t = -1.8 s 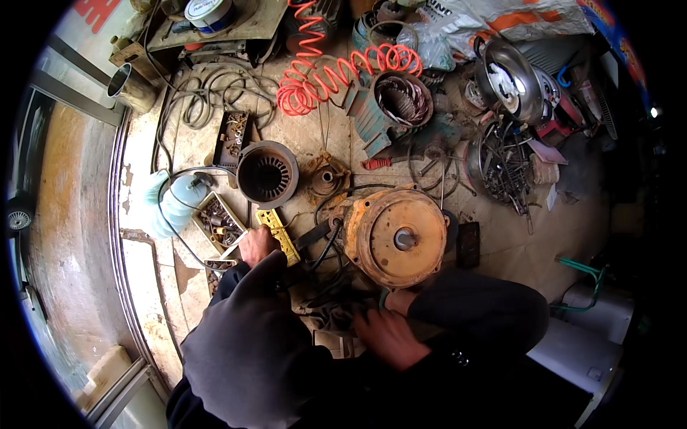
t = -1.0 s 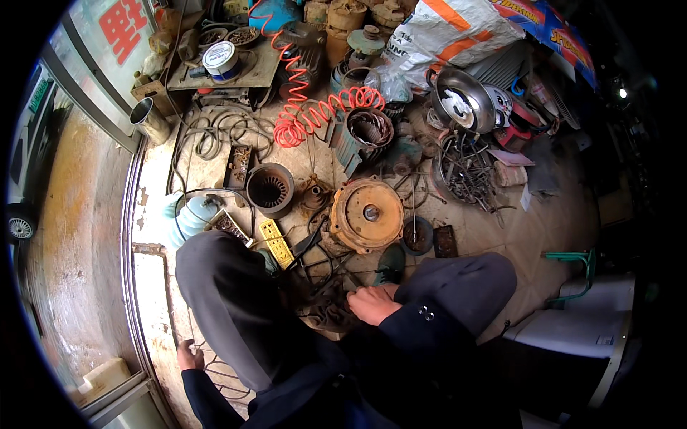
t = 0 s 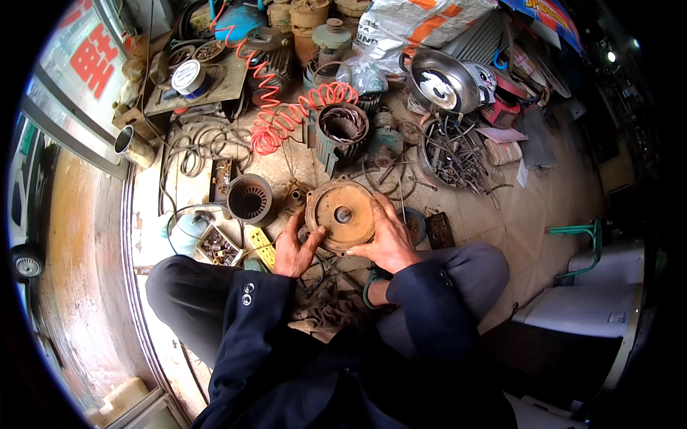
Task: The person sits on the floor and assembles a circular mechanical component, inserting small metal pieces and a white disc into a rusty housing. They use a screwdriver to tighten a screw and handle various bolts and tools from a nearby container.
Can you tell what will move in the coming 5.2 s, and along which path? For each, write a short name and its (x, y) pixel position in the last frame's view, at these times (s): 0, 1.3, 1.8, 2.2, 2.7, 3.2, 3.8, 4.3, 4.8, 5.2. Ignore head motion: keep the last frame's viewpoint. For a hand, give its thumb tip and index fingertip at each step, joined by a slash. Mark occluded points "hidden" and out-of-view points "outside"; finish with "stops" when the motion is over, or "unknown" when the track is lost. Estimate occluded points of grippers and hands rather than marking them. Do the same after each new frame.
rusty orange pump motor housing: (341, 216) (337, 217) (343, 215) (323, 218) (310, 223) (311, 207) (328, 202) (349, 213) (340, 217) (336, 216)
small dark metal sleeve: hidden hidden hidden hidden hidden hidden hidden (221, 300) (186, 229) (343, 217)
left hand: (324, 228)/(306, 209) (310, 230)/(299, 211) (314, 230)/(302, 211) (250, 258)/(219, 217) (229, 335)/(228, 334) (247, 318)/(241, 315) (242, 304)/(234, 303) (217, 304)/(220, 297) (184, 235)/(174, 210) (347, 225)/(343, 213)
right hand: (355, 251)/(373, 197) (457, 188)/(466, 185) (480, 195)/(487, 189) (463, 198)/(465, 188) (389, 245)/(384, 188) (379, 236)/(386, 187) (386, 229)/(389, 184) (388, 245)/(384, 193) (362, 226)/(361, 185) (352, 236)/(347, 216)

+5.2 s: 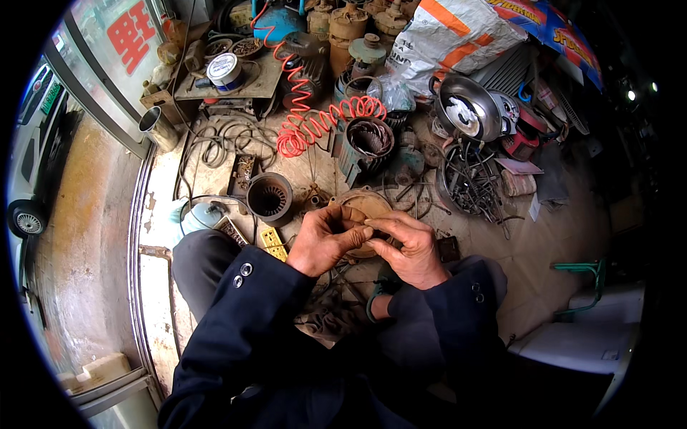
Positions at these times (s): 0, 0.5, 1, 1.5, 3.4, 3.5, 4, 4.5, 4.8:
left hand: (369, 231)/(365, 220) (210, 170)/(213, 153) (218, 172)/(222, 156) (216, 173)/(223, 157) (211, 175)/(219, 160) unknown
right hand: (372, 242)/(370, 222) (376, 229)/(374, 215) (381, 234)/(374, 214) (377, 232)/(374, 220) (379, 232)/(374, 219) (379, 232)/(375, 219) (379, 232)/(375, 219) (377, 233)/(374, 219) (374, 227)/(375, 216)

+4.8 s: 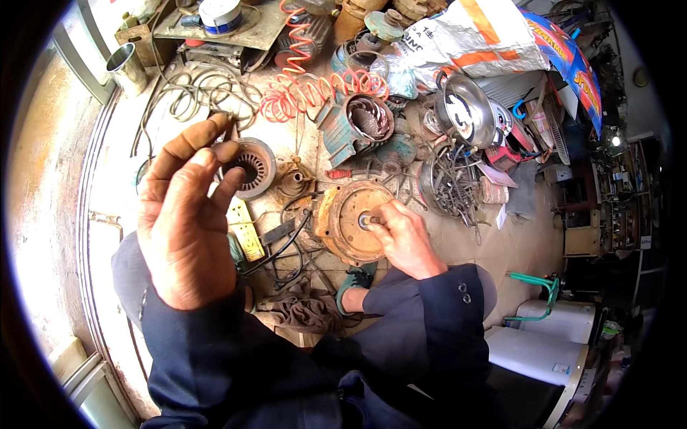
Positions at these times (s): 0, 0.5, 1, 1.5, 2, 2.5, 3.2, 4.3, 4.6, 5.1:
rusty orange pump motor housing: (355, 221) (355, 221) (355, 221) (362, 197) (360, 197) (362, 202) (357, 219) stops
small dark metal sleeve: (370, 220) (386, 210) hidden hidden hidden hidden hidden hidden hidden hidden
small brass bushing: hidden hidden hidden hidden hidden (180, 271) (181, 225) (375, 219) stops
left hand: (199, 155)/(207, 126) (358, 216)/(340, 187) (52, 210)/(73, 161) (191, 316)/(191, 315) (196, 297)/(195, 298) (191, 269)/(184, 268) (187, 225)/(181, 222) (363, 211)/(358, 203) (366, 215)/(363, 209) (336, 126)/(336, 119)
right hand: (376, 225)/(379, 213) (382, 220)/(386, 202) (405, 199)/(412, 179) (386, 219)/(387, 211) (389, 218)/(389, 213) (385, 224)/(386, 216) (365, 226)/(371, 215) (434, 221)/(443, 210) (434, 224)/(443, 216) (408, 237)/(413, 224)

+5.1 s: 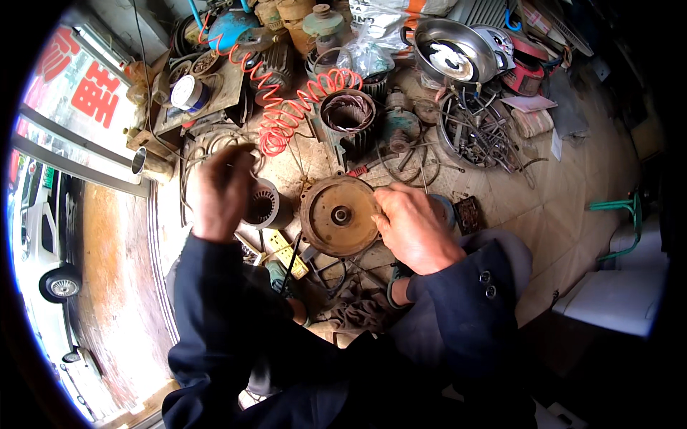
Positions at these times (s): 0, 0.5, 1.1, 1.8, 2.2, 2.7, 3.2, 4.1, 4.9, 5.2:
left hand: (251, 154)/(257, 145) (144, 169)/(150, 148) (130, 184)/(138, 164) (130, 183)/(140, 162) (134, 186)/(139, 164) (145, 180)/(148, 160) (156, 173)/(159, 157) (140, 193)/(141, 177) (103, 259)/(104, 243) (250, 327)/(251, 323)
right hand: (382, 218)/(385, 202) (359, 224)/(354, 205) (372, 222)/(365, 207) (368, 218)/(363, 207) (361, 219)/(359, 207) (358, 219)/(355, 206) (369, 202)/(367, 186) (387, 201)/(388, 191) (360, 219)/(361, 207) (369, 212)/(370, 205)

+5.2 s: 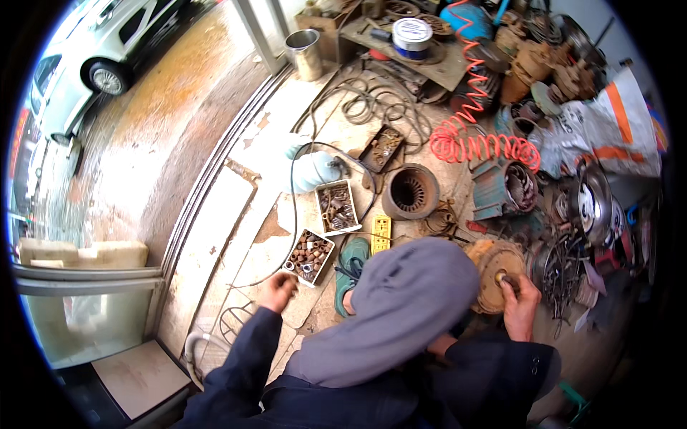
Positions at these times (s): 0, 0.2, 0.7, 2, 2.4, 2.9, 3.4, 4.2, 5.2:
rusty orange pump motor housing: (496, 275) (496, 275) (496, 275) (488, 277) (489, 278) (480, 264) (487, 262) stops
white plastic disc: (297, 146) (297, 146) (297, 146) (277, 142) (275, 94) hidden (513, 242) (510, 299) (502, 315)
left hand: (294, 281)/(296, 277) (318, 312)/(320, 311) (323, 260)/(323, 257) (283, 142)/(269, 131) (256, 99)/(259, 98) outside (500, 228)/(495, 211) (507, 287)/(516, 287) (492, 331)/(479, 339)
right hand: (505, 283)/(509, 279) (509, 284)/(510, 278) (509, 286)/(511, 281) (505, 306)/(513, 294) (499, 293)/(503, 286) (492, 275)/(495, 268) (544, 282)/(529, 275) (559, 296)/(534, 288) (525, 303)/(523, 292)

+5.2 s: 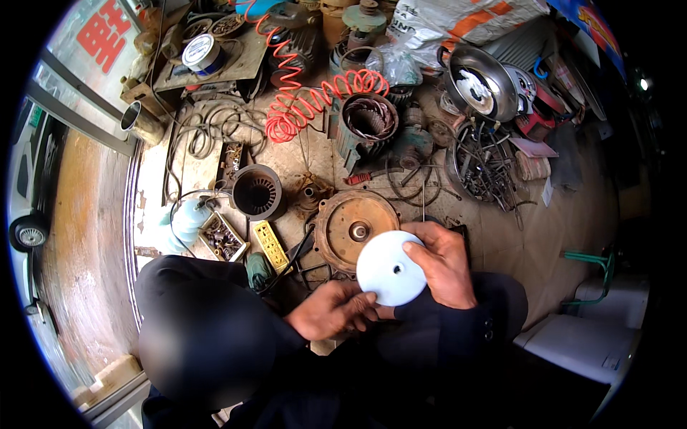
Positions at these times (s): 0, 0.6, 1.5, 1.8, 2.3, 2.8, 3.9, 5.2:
white plastic disc: (393, 268) (369, 233) (363, 234) stops
dirty brown rag: hidden hidden hidden hidden hidden (342, 314) (311, 332) (319, 324)
left hand: (378, 296)/(380, 304) (347, 251)/(346, 264) (337, 262)/(342, 210) (340, 261)/(347, 209) (354, 260)/(354, 198) (356, 255)/(359, 194) (353, 259)/(361, 195) (357, 260)/(359, 196)
right hand: (408, 245)/(402, 234) (386, 226)/(391, 197) (353, 271)/(377, 215) (351, 269)/(380, 218) (354, 269)/(383, 214) (379, 291)/(385, 289) (342, 318)/(345, 312) (395, 281)/(408, 277)

